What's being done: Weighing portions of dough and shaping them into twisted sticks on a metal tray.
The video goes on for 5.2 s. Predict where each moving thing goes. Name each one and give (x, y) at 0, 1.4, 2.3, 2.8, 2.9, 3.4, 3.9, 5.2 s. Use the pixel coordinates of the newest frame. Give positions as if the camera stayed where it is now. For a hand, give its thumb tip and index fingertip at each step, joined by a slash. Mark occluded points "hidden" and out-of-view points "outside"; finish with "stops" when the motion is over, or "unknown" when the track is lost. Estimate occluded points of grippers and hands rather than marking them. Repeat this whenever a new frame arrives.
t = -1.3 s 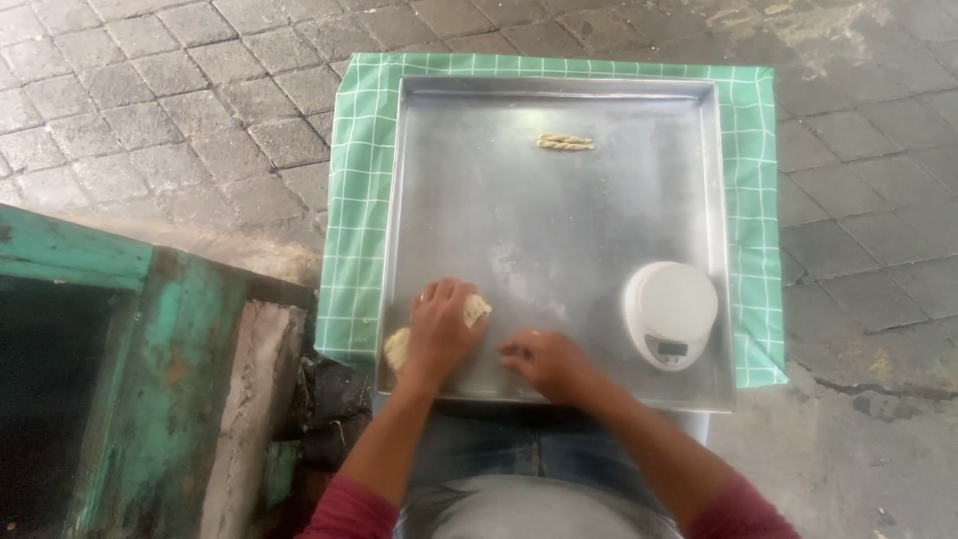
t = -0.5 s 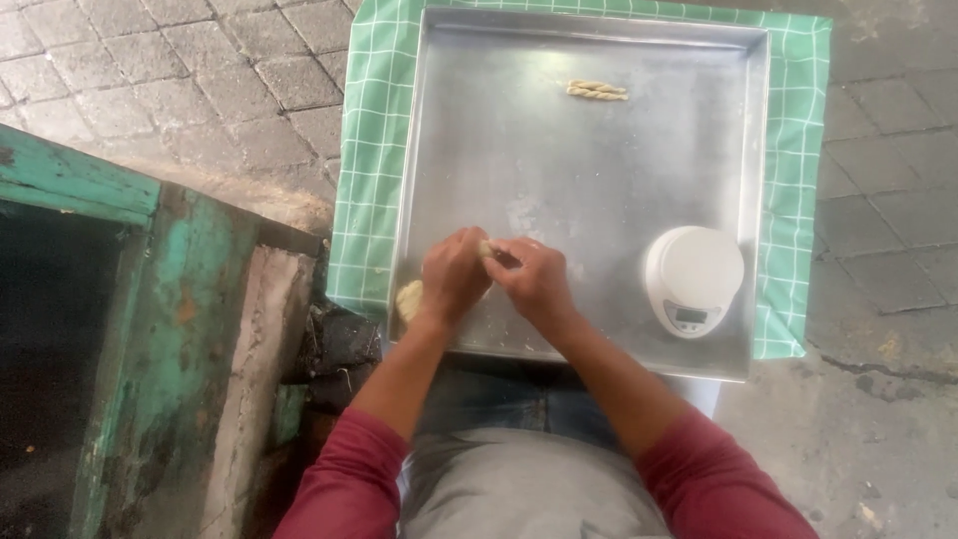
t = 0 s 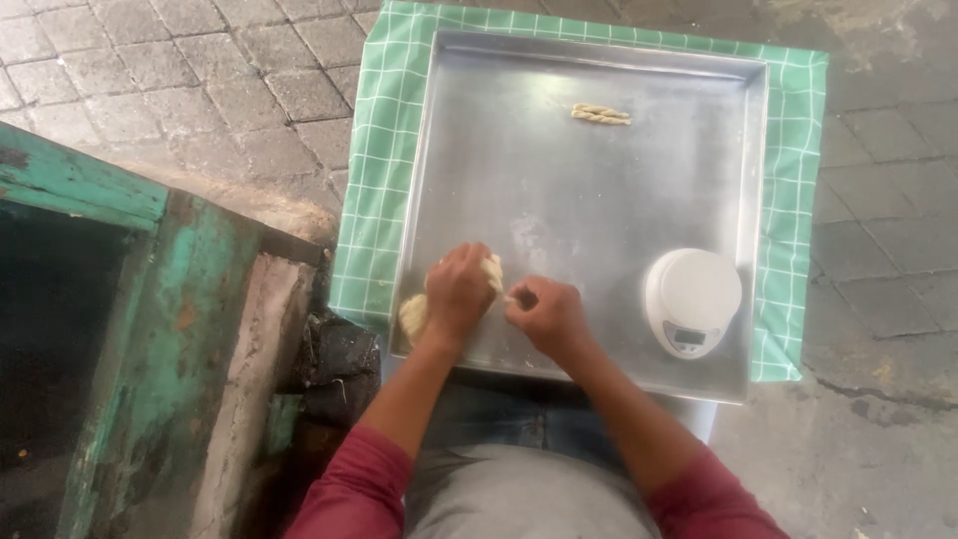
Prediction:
small dough piece: (510, 298) (556, 310) (565, 313) (715, 291) stops
left hand: (481, 272)/(485, 264) (553, 314)/(554, 310) (549, 312)/(549, 314) (545, 303)/(547, 299) (543, 302)/(546, 299) (541, 289)/(539, 290) (529, 283)/(531, 281) (552, 317)/(548, 320)
right hand: (511, 305)/(515, 299) (549, 312)/(552, 301) (563, 312)/(567, 305) (717, 288)/(719, 288) (712, 291)/(717, 292) (568, 327)/(575, 316) (553, 335)/(559, 323) (561, 336)/(567, 336)

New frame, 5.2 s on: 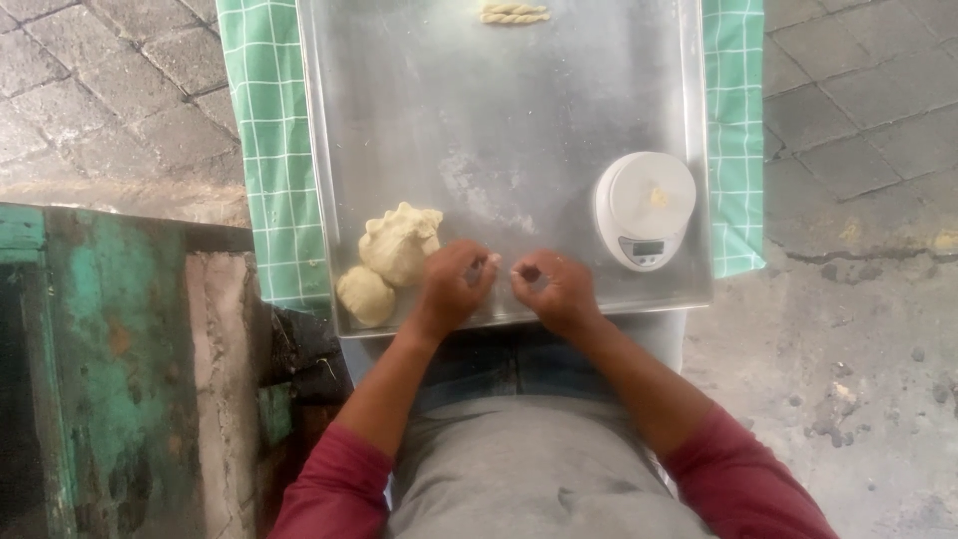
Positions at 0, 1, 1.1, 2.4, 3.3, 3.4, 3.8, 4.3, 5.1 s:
small dough piece: (657, 198) (657, 198) (657, 198) (657, 198) (651, 195) (652, 193) (504, 244) (490, 245) (494, 258)
left hand: (497, 260)/(494, 263) (489, 250)/(489, 253) (488, 250)/(488, 252) (464, 237)/(467, 237) (389, 229)/(386, 216) (405, 232)/(403, 217) (505, 253)/(500, 238) (496, 248)/(490, 240) (500, 258)/(510, 266)
right hand: (511, 277)/(517, 275) (642, 204)/(650, 205) (605, 221)/(617, 220) (527, 268)/(534, 254) (655, 198)/(663, 199) (654, 200)/(658, 197) (505, 245)/(509, 237) (515, 247)/(488, 242) (494, 265)/(490, 247)

